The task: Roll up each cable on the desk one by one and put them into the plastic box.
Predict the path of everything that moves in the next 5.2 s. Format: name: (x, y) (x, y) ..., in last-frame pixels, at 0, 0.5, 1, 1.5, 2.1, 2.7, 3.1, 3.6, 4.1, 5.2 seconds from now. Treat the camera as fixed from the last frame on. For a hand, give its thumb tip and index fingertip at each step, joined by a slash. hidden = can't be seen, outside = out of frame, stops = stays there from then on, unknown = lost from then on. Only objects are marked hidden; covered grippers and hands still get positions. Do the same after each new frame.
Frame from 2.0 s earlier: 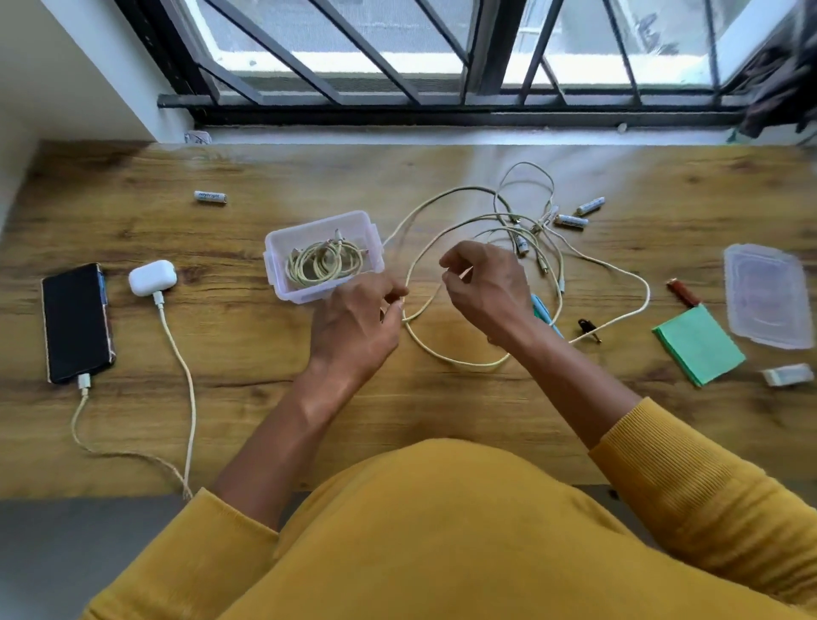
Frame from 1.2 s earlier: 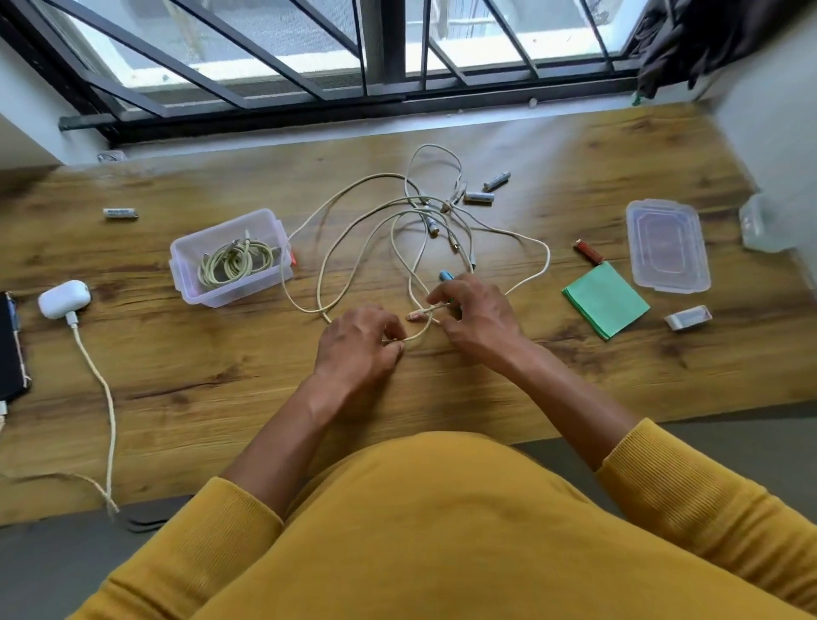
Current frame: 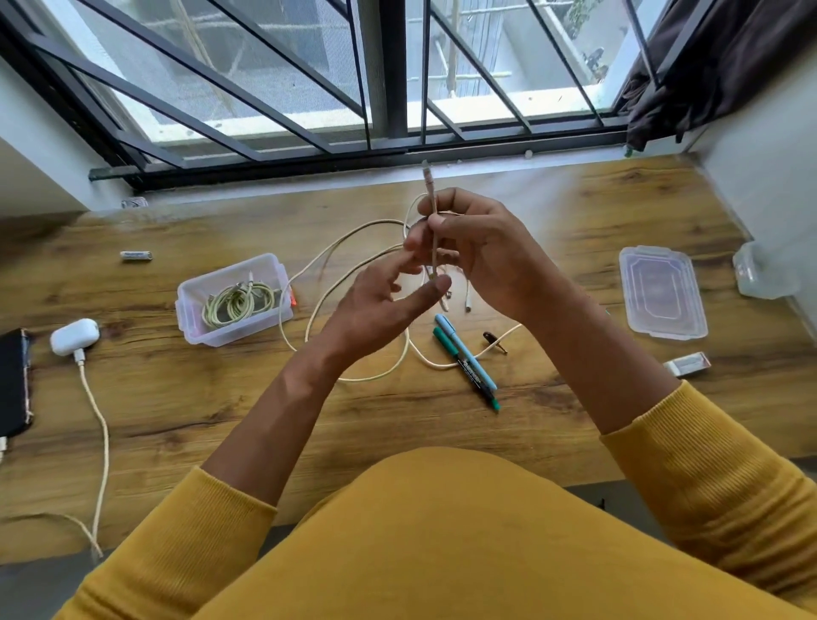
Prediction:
beige braided USB cable: (433, 249) (450, 262) (382, 304) (385, 257) (407, 251) (358, 304) (392, 254) (403, 246) (411, 253) (402, 256)
left hand: (447, 278)/(445, 254) (431, 288)/(444, 310) (391, 275)/(378, 310) (362, 267)/(370, 287) (389, 282)/(398, 320) (338, 217)/(337, 292) (368, 254)/(368, 292) (376, 272)/(390, 309) (382, 293)/(376, 336) (374, 258)/(383, 269)
right hand: (434, 225)/(418, 215) (467, 197)/(428, 211) (387, 317)/(402, 347) (397, 277)/(393, 284) (407, 222)/(395, 231) (367, 329)/(376, 359) (368, 308)/(377, 293) (407, 223)/(394, 237) (403, 234)/(397, 267) (365, 309)/(378, 288)

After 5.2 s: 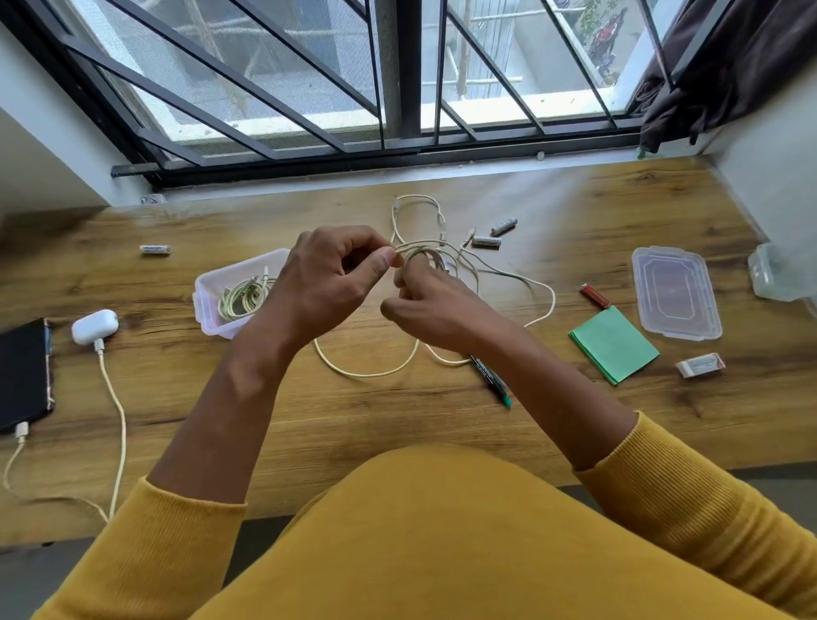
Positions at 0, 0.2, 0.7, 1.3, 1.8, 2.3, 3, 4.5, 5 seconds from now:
beige braided USB cable: (416, 252) (430, 224) (447, 217) (395, 295) (446, 213) (440, 187) (386, 272) (402, 263) (409, 282)
left hand: (390, 251)/(399, 262) (394, 246)/(400, 275) (412, 264)/(409, 298) (416, 254)/(401, 275) (379, 219)/(368, 252) (405, 247)/(404, 275) (376, 227)/(370, 253) (395, 236)/(406, 245) (393, 234)/(397, 236)
right hand: (380, 301)/(393, 281) (395, 259)/(401, 252) (461, 180)/(446, 203) (398, 320)/(421, 336) (413, 245)/(423, 248) (436, 188)/(428, 183) (382, 295)/(417, 325) (391, 285)/(363, 289) (390, 271)/(373, 281)

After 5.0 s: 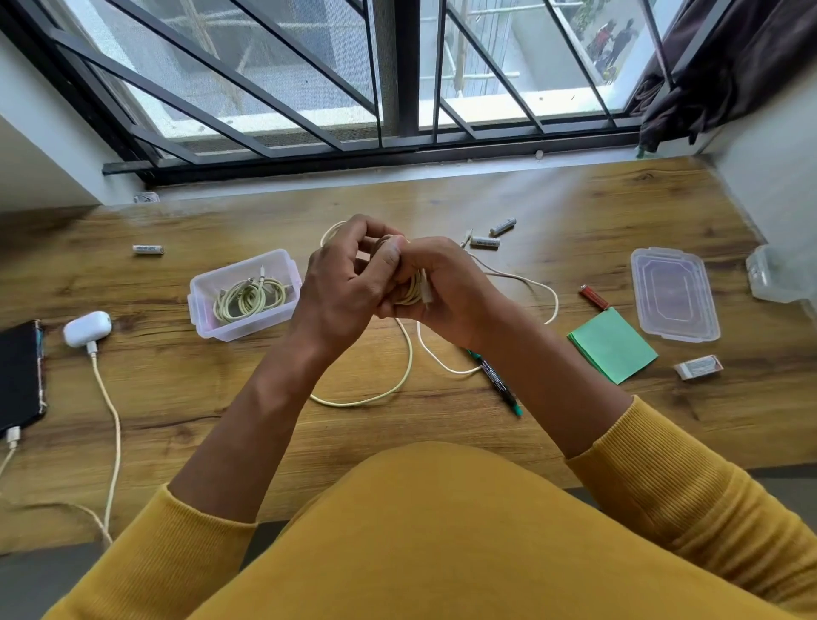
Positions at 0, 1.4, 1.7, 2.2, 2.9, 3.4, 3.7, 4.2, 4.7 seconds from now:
beige braided USB cable: (408, 286) (359, 258) (357, 263) (357, 261) (383, 259) (376, 268) (381, 277) (386, 273) (379, 272)
left hand: (392, 238)/(396, 239) (333, 214)/(353, 250) (335, 221)/(371, 255) (331, 219)/(363, 253) (371, 250)/(378, 253) (369, 252)/(359, 245) (374, 237)/(386, 255) (372, 229)/(376, 241) (353, 224)/(368, 234)
right hand: (389, 275)/(372, 286) (379, 242)/(386, 240) (385, 234)/(382, 238) (378, 247)/(376, 243) (405, 248)/(406, 231) (398, 257)/(398, 241) (395, 265)/(398, 245) (390, 254)/(398, 243) (388, 257)/(379, 243)

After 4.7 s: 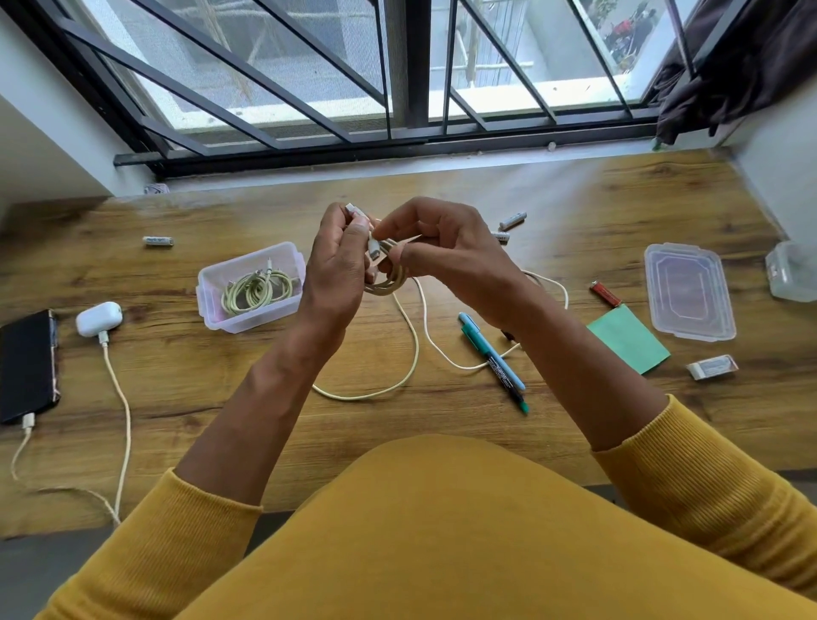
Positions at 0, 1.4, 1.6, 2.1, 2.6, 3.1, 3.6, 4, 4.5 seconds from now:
beige braided USB cable: (386, 266) (391, 257) (393, 252) (399, 256) (388, 255) (392, 251) (392, 256) (385, 239) (388, 248)
left hand: (360, 217)/(374, 227) (369, 223)/(384, 222) (369, 223)/(396, 242) (395, 248)/(387, 249) (381, 242)/(361, 229) (367, 243)/(378, 238) (361, 232)/(364, 228) (332, 209)/(328, 203) (342, 191)/(356, 194)
right hand: (394, 251)/(386, 237) (404, 241)/(398, 234) (408, 237)/(403, 229) (410, 237)/(409, 228) (397, 241)/(395, 234) (406, 234)/(403, 226) (408, 231)/(403, 237) (397, 206)/(399, 219) (406, 214)/(410, 228)

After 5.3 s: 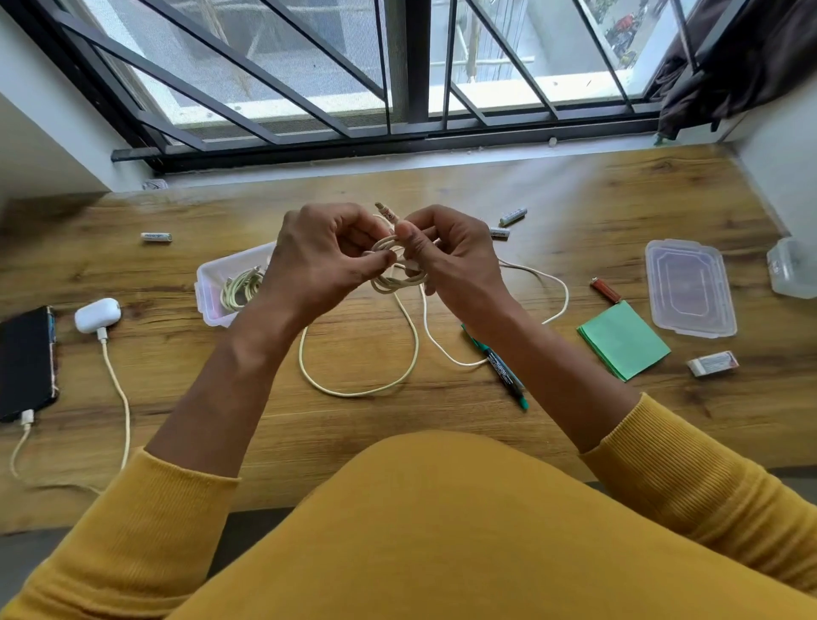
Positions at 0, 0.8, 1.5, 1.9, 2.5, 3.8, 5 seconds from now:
beige braided USB cable: (396, 263) (391, 243) (380, 249) (375, 241) (377, 239) (379, 246) (398, 251)
left hand: (394, 259)/(387, 237) (394, 228)/(379, 213) (377, 237)/(372, 228) (378, 225)/(369, 219) (374, 223)/(369, 212) (385, 228)/(376, 217) (390, 239)/(385, 232)
right hand: (399, 229)/(400, 241) (405, 216)/(406, 221) (415, 250)/(394, 228) (397, 271)/(388, 225) (398, 268)/(398, 224) (395, 261)/(414, 249) (412, 241)/(412, 231)

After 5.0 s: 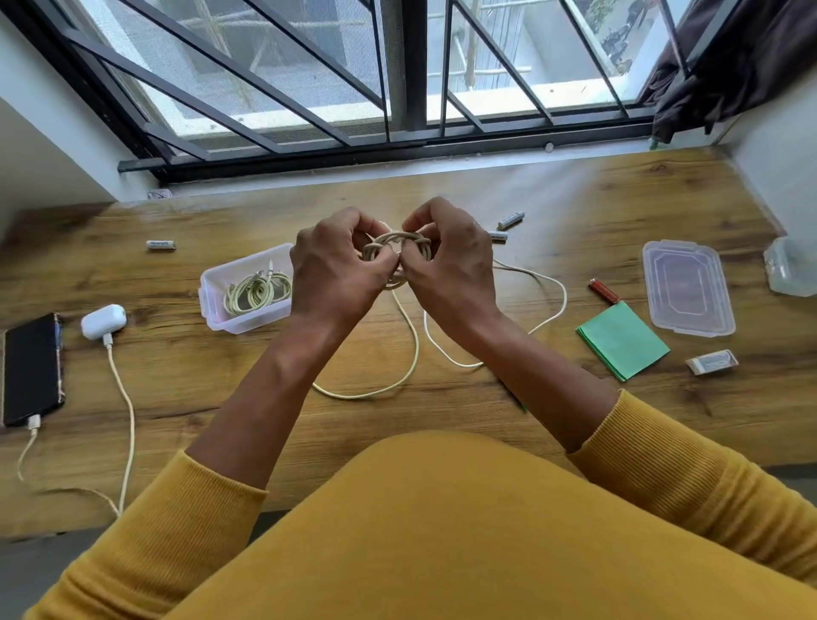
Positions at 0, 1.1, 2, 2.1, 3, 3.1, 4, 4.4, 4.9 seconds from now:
beige braided USB cable: (397, 253) (373, 252) (249, 281) (241, 279) (242, 295) stops
left hand: (388, 241)/(383, 235) (339, 241)/(344, 239) (223, 287)/(219, 279) (216, 279)/(211, 271) (213, 286)/(215, 282) (213, 286)/(216, 282) (355, 329)/(362, 329) (402, 322)/(406, 320) (410, 295)/(414, 287)
right hand: (410, 243)/(410, 234) (412, 254)/(403, 239) (274, 276)/(277, 266) (268, 271)/(269, 261) (253, 273)/(245, 271) (253, 273)/(246, 271) (399, 270)/(393, 264) (471, 302)/(465, 296) (518, 281)/(514, 271)

